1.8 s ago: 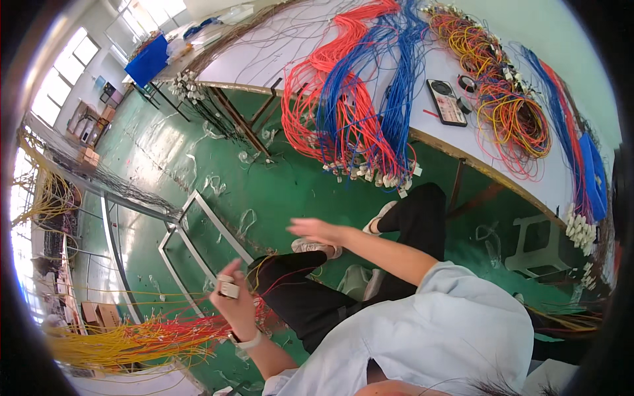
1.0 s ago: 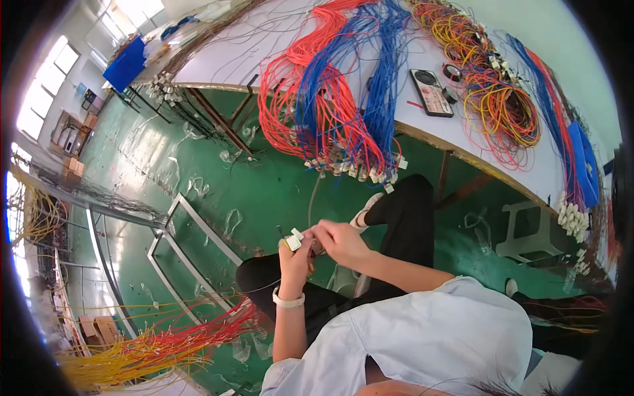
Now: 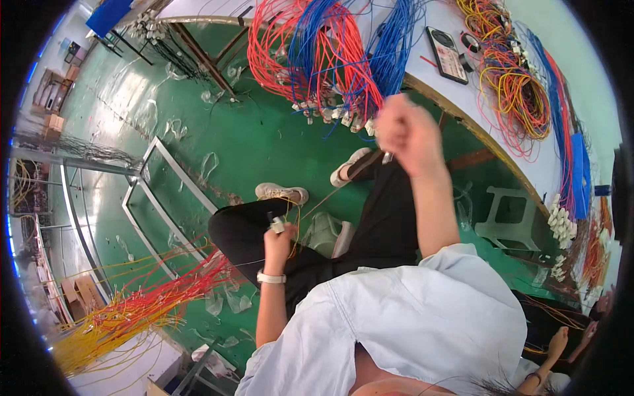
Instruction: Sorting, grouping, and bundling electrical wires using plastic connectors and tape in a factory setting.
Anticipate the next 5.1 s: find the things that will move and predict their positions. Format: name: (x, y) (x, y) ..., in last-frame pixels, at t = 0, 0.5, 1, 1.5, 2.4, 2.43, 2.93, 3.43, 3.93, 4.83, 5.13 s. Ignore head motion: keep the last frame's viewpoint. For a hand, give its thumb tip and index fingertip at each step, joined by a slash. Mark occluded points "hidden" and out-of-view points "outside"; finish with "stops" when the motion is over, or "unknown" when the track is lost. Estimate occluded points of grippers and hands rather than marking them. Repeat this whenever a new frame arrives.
wire harness with white connectors: (280, 226) (299, 213) (268, 207) (305, 192) (231, 224) (235, 221) (234, 228) (241, 220) (238, 221) (242, 221) (253, 220)
left hand: (289, 222)/(293, 226) (315, 205)/(322, 203) (287, 189)/(308, 199) (323, 193)/(331, 188) (242, 221)/(245, 218) (243, 220)/(243, 214) (244, 224)/(258, 205) (256, 219)/(269, 201) (260, 218)/(270, 199) (263, 215)/(269, 197) (276, 213)/(272, 195)
right hand: (399, 101)/(404, 126) (329, 193)/(311, 188) (352, 183)/(345, 180) (333, 194)/(331, 199) (321, 215)/(315, 209) (317, 216)/(311, 209) (286, 206)/(282, 202) (289, 205)/(291, 198) (288, 202)/(295, 196) (286, 205)/(289, 201) (285, 205)/(287, 202)

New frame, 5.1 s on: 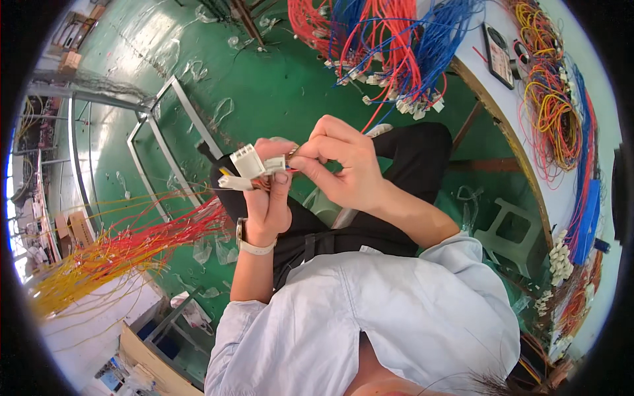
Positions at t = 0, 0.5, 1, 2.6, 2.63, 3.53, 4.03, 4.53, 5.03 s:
wire harness with white connectors: (260, 172) (241, 192) (229, 212) (203, 140) (215, 136) (287, 120) (277, 125) stops
left hand: (288, 169)/(287, 148) (267, 175)/(273, 172) (248, 202)/(257, 201) (189, 115)/(205, 115) (202, 112)/(219, 112) (297, 106)/(333, 95) (277, 111)/(303, 129) (268, 102)/(294, 124) (273, 106)/(298, 123)
right hand: (299, 162)/(302, 159) (290, 186)/(290, 181) (295, 195)/(294, 175) (330, 181)/(326, 168) (324, 175)/(320, 161) (325, 140)/(332, 140) (301, 161)/(308, 150) (293, 165)/(299, 157) (298, 144)/(307, 136)

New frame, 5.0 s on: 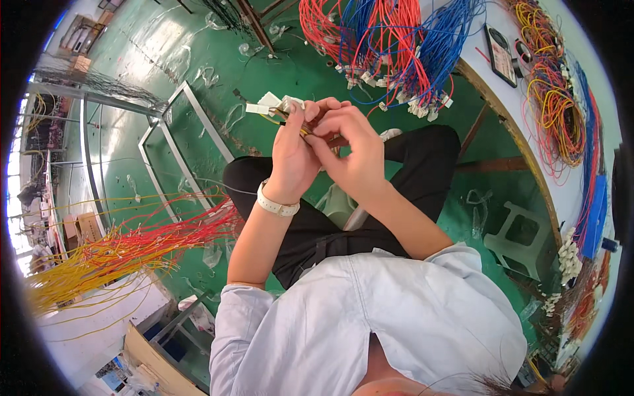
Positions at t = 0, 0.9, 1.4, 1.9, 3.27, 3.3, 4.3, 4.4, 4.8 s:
wire harness with white connectors: (291, 119) (286, 127) (281, 129) (275, 130) (208, 162) (214, 162) (274, 137) (282, 139) (298, 144)
left hand: (290, 102)/(313, 118) (271, 107)/(306, 120) (273, 111)/(319, 117) (272, 115)/(302, 117) (172, 136)/(184, 147) (186, 133)/(199, 136) (284, 142)/(288, 122) (298, 150)/(303, 135) (289, 123)/(309, 126)
right hand: (313, 139)/(322, 131) (314, 143)/(313, 135) (313, 142)/(311, 137) (306, 140)/(306, 134) (401, 114)/(406, 123) (391, 116)/(398, 124) (457, 103)/(444, 101) (355, 123)/(352, 107) (328, 140)/(332, 130)

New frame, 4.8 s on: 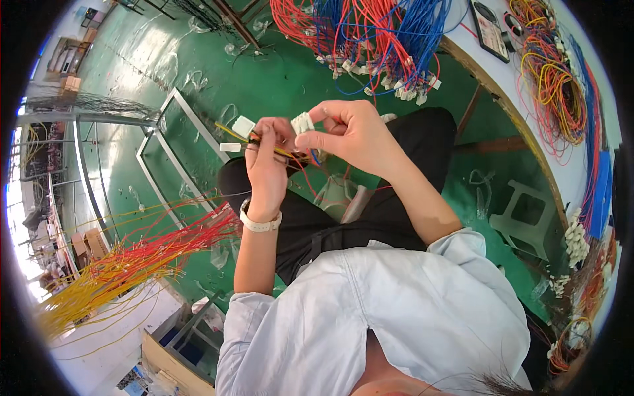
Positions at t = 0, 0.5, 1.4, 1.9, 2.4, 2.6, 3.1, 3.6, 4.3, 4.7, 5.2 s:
wire harness with white connectors: (277, 145) (274, 138) (278, 138) (284, 124) (282, 119) (279, 119) (321, 111) (326, 145) (291, 126) (276, 124) (289, 127)
black tape roll: (507, 42) (507, 42) (507, 42) (507, 42) (507, 42) (507, 42) (507, 42) (507, 42) (361, 95) (309, 149) (319, 156)
left hand: (267, 124)/(288, 124) (261, 118)/(280, 136) (279, 119)/(287, 143) (286, 110)/(287, 131) (289, 103)/(288, 127) (284, 102)/(284, 122) (324, 103)/(317, 115) (333, 147)/(329, 143) (288, 121)/(308, 118) (276, 114)/(292, 112) (294, 118)/(313, 122)
right hand: (306, 138)/(312, 126) (316, 128)/(327, 118) (311, 129)/(319, 127) (321, 123)/(324, 122) (314, 112)/(317, 110) (312, 115)/(314, 114) (357, 115)/(355, 117) (349, 141)/(359, 143) (378, 104)/(372, 96) (324, 157)/(322, 153) (333, 144)/(333, 145)

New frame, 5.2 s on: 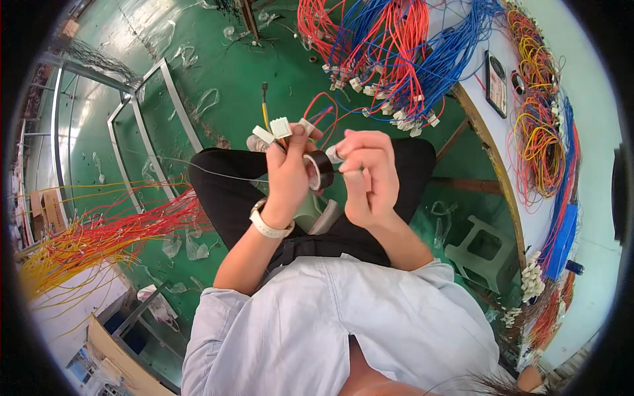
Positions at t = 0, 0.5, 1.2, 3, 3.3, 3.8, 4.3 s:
wire harness with white connectors: (289, 133) (313, 143) (314, 139) (301, 152) (288, 139) (309, 161) (298, 187)
black tape roll: (318, 170) (339, 161) (338, 164) (324, 172) (322, 166) (322, 141) (311, 157)
left hand: (298, 125)/(314, 133) (324, 142)/(324, 151) (323, 141)/(321, 145) (314, 159)/(316, 157) (299, 136)/(300, 151) (315, 167)/(315, 172) (300, 198)/(305, 193)
right hand: (341, 163)/(342, 165) (344, 127)/(349, 125) (336, 129)/(342, 127) (329, 161)/(321, 145) (315, 163)/(327, 129) (333, 164)/(327, 125) (318, 171)/(309, 148)

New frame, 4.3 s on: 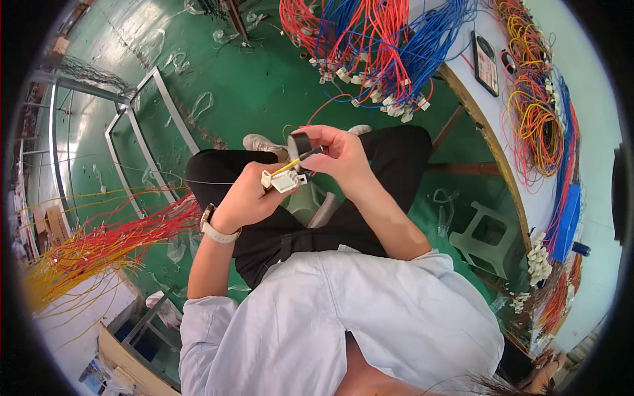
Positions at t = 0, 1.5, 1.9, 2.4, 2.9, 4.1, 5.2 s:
wire harness with white connectors: (288, 179) (271, 172) (274, 164) (274, 155) (274, 158) (288, 162) (294, 156)
black tape roll: (299, 148) (314, 180) (310, 175) (309, 166) (296, 146) (326, 184) (306, 143)
left hand: (291, 190)/(295, 185) (277, 173)/(278, 164) (281, 162)/(278, 154) (278, 152)/(284, 154) (279, 161)/(288, 157) (294, 165)/(297, 163) (302, 158)/(303, 160)
right hand: (306, 162)/(296, 139) (299, 177)/(303, 184) (295, 171)/(296, 175) (298, 165)/(304, 153) (303, 171)/(303, 140) (325, 169)/(310, 165) (329, 157)/(314, 147)

